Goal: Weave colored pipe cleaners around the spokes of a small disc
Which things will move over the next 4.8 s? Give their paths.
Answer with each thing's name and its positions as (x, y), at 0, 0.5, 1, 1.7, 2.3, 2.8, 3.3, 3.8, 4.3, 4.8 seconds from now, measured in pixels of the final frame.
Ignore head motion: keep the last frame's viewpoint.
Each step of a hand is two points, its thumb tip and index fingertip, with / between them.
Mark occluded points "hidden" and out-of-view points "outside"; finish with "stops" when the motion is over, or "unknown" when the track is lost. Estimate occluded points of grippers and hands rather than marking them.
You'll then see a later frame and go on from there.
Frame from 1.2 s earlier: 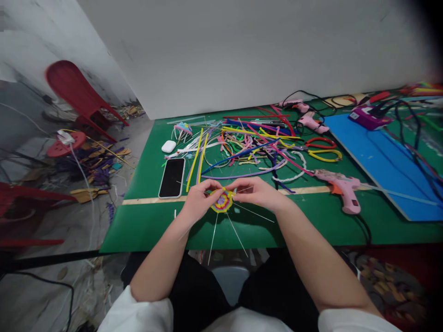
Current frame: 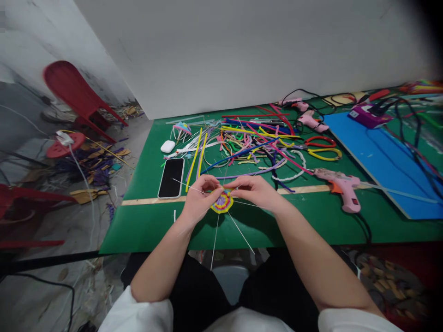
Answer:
multicolored woven pipe cleaner disc with white spokes and yellow tail: (221, 201) (221, 201) (219, 199) (222, 194) (227, 187) (220, 213) (221, 198) (216, 203) (222, 208) (227, 225)
left hand: (224, 190)/(218, 184) (224, 192)/(212, 186) (223, 190)/(212, 171) (224, 190)/(219, 175) (215, 194)/(218, 186) (209, 224)/(213, 231) (217, 198)/(224, 194) (218, 191)/(220, 188) (226, 198)/(231, 197) (233, 220)/(241, 191)
right hand: (229, 195)/(223, 188) (232, 189)/(228, 191) (230, 195)/(226, 192) (229, 188)/(230, 191) (242, 191)/(237, 190) (239, 215)/(231, 217) (236, 194)/(230, 192) (238, 197)/(231, 202) (238, 192)/(235, 197) (253, 213)/(256, 217)

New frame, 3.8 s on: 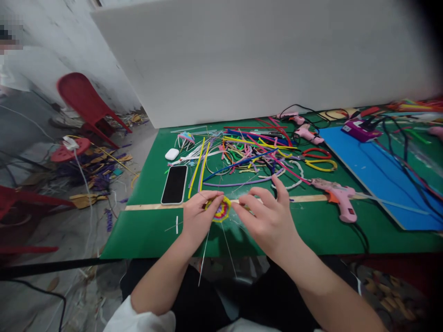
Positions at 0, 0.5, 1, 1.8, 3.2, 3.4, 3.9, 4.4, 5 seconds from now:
multicolored woven pipe cleaner disc with white spokes and yellow tail: (219, 208) (224, 214) (229, 231) (222, 217) (216, 205) (218, 213) (230, 196) (226, 186) (227, 195)
left hand: (221, 198)/(222, 195) (228, 205)/(233, 203) (235, 226)/(243, 198) (227, 210)/(221, 188) (208, 208)/(214, 199) (211, 213)/(218, 210) (199, 190)/(197, 175) (217, 196)/(203, 177) (218, 199)/(211, 181)
right hand: (240, 203)/(234, 208) (240, 198)/(237, 203) (254, 219)/(256, 223) (237, 212)/(232, 191) (265, 190)/(260, 187) (267, 210)/(257, 208) (239, 206)/(240, 213) (230, 198)/(227, 204) (235, 195)/(233, 197)

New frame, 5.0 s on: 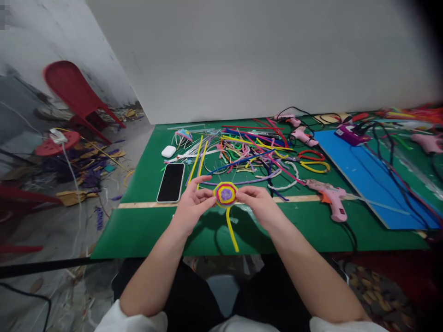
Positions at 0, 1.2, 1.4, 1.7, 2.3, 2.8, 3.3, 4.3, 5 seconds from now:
multicolored woven pipe cleaner disc with white spokes and yellow tail: (226, 194) (224, 191) (223, 190) (223, 190) (224, 190) (225, 191) (225, 197) (216, 193) (218, 202)
left hand: (217, 198)/(210, 179) (222, 204)/(220, 182) (221, 203)/(218, 180) (221, 202)/(218, 180) (219, 201)/(220, 183) (203, 197)/(213, 187) (220, 209)/(224, 187) (216, 193)/(218, 189) (221, 199)/(222, 197)
right hand: (234, 194)/(232, 196) (235, 192)/(231, 194) (234, 195)/(228, 192) (232, 198)/(226, 193) (234, 195)/(231, 196) (236, 195)/(233, 199) (232, 201)/(232, 211) (242, 197)/(239, 195) (252, 191)/(248, 192)

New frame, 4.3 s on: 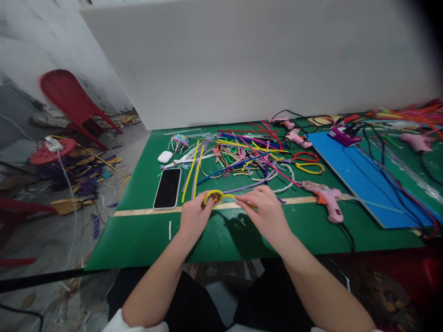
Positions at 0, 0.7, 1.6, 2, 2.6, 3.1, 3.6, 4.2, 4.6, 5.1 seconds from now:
multicolored woven pipe cleaner disc with white spokes and yellow tail: (213, 198) (214, 207) (213, 204) (217, 209) (222, 215) (223, 218) (227, 201) (222, 190) (227, 197) (214, 192)
left hand: (212, 198)/(215, 194) (217, 205)/(219, 202) (215, 201)/(217, 201) (218, 208)/(225, 204) (223, 212)/(227, 207) (231, 221)/(233, 217) (217, 225)/(222, 193) (231, 195)/(232, 189) (233, 200)/(236, 199) (230, 207)/(229, 208)
right hand: (238, 202)/(235, 200) (247, 195)/(244, 196) (252, 212)/(253, 217) (262, 220)/(254, 215) (239, 211)/(240, 209) (239, 216)/(239, 217) (242, 200)/(243, 202) (236, 190)/(235, 192) (242, 198)/(239, 203) (235, 208)/(238, 212)

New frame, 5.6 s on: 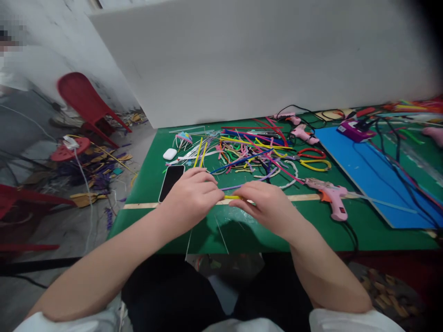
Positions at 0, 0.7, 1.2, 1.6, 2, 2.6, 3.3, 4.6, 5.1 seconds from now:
multicolored woven pipe cleaner disc with white spokes and yellow tail: (211, 193) (204, 190) (213, 201) (208, 191) (207, 187) (210, 202) (213, 182) (220, 197) (219, 198)
left hand: (221, 197)/(222, 200) (221, 202)/(225, 203) (220, 204)/(221, 207) (222, 206)/(220, 208) (222, 219)/(225, 211) (217, 202)/(218, 206) (224, 211)/(224, 211) (230, 227)/(231, 229) (228, 231)/(229, 233)
right hand: (231, 201)/(233, 203) (230, 200)/(226, 202) (230, 204)/(221, 205) (226, 205)/(229, 209) (226, 206)/(228, 214) (228, 204)/(228, 210) (222, 202)/(220, 208) (233, 211)/(231, 219) (230, 218)/(235, 224)

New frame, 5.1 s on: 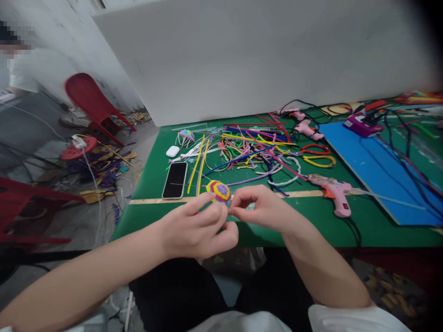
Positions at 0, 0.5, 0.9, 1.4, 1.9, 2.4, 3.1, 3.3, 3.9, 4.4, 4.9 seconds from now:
multicolored woven pipe cleaner disc with white spokes and yellow tail: (218, 193) (214, 212) (211, 224) (215, 210) (214, 215) (212, 207) (212, 212) (211, 209) (218, 222) (219, 218) (222, 219)
left hand: (227, 223)/(227, 226) (216, 204)/(210, 194) (213, 200)/(215, 192) (215, 209)/(218, 199) (219, 215)/(212, 219) (214, 202)/(211, 209) (215, 202)/(212, 208) (214, 206)/(207, 211) (222, 221)/(226, 217) (220, 223)/(229, 215) (223, 221)/(223, 219)
right hand: (228, 211)/(234, 217) (226, 204)/(221, 203) (226, 202)/(223, 204) (229, 196)/(228, 197) (233, 210)/(237, 215) (236, 204)/(237, 210) (235, 196)/(232, 202) (233, 202)/(232, 206) (244, 205)/(242, 211) (232, 221)/(229, 221) (229, 213)/(228, 216)

